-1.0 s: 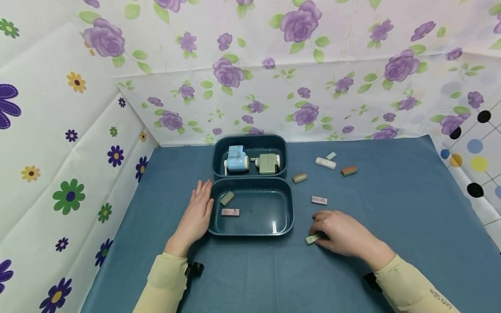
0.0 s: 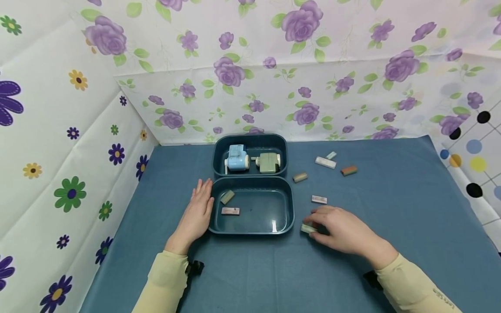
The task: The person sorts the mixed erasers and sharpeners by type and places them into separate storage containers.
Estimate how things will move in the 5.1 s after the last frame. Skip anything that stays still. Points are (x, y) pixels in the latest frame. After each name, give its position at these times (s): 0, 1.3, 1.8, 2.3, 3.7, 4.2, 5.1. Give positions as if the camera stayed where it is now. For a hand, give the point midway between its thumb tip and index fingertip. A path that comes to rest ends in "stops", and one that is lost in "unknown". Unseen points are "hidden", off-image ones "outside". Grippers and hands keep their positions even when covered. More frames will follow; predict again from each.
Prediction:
small pale green eraser: (308, 230) (296, 228) (280, 223) (270, 215) (240, 203) stops
right hand: (302, 228) (292, 229) (276, 224) (265, 216) (237, 199) (243, 200) (249, 199)

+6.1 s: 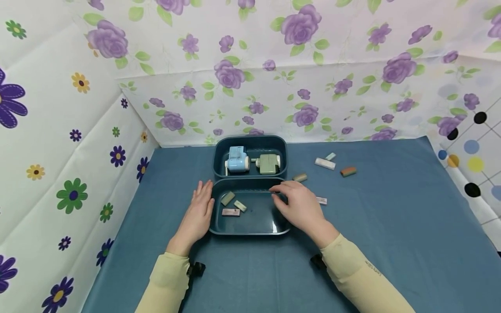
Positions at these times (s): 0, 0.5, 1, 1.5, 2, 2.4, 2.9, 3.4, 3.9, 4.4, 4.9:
right hand: (268, 193) (293, 193) (313, 195) (319, 200) (315, 199) stops

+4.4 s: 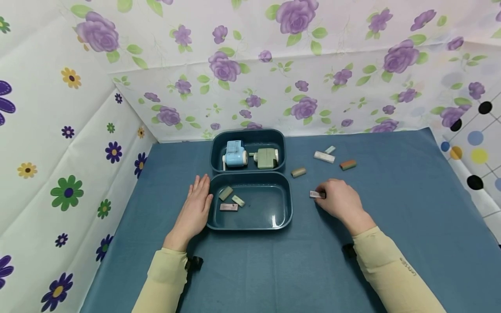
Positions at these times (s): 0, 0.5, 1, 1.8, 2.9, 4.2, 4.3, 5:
pale pink and white eraser: (317, 195) (317, 195) (317, 194) (318, 192) (312, 188) (300, 190) (300, 190) (296, 192)
right hand: (312, 195) (312, 195) (312, 195) (312, 193) (308, 189) (296, 192) stops

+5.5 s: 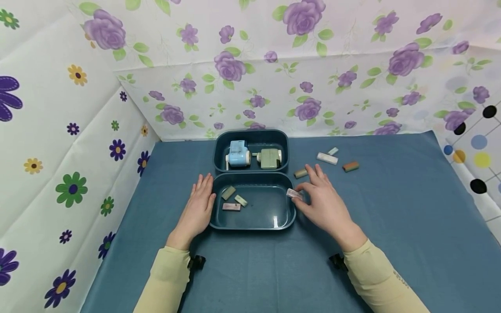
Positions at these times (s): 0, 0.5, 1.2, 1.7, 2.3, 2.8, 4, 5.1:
pale pink and white eraser: (294, 195) (281, 198) (256, 206) (233, 213) (232, 220) stops
right hand: (290, 196) (278, 199) (252, 205) (230, 212) (231, 212) (232, 207) (344, 166) (349, 177)

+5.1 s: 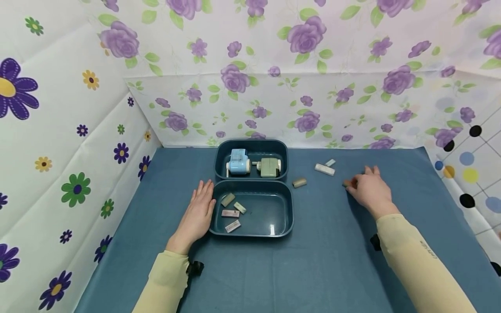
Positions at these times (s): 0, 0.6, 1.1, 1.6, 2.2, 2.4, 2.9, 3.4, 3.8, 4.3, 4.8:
brown eraser: (349, 183) (349, 185) (348, 186) (339, 190) (326, 190) (321, 191) (312, 191) (305, 192) (292, 193) (271, 198) (257, 200)
right hand: (346, 187) (347, 187) (345, 189) (334, 193) (322, 194) (317, 194) (310, 195) (303, 195) (291, 197) (271, 201) (258, 204)

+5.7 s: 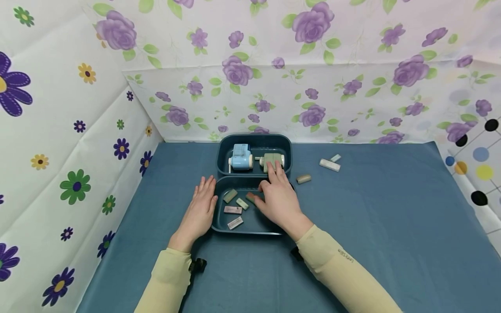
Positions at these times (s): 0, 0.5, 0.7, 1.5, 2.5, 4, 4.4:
right hand: (255, 194) (258, 192) (259, 191) (266, 191) (283, 183) (304, 178) (301, 178)

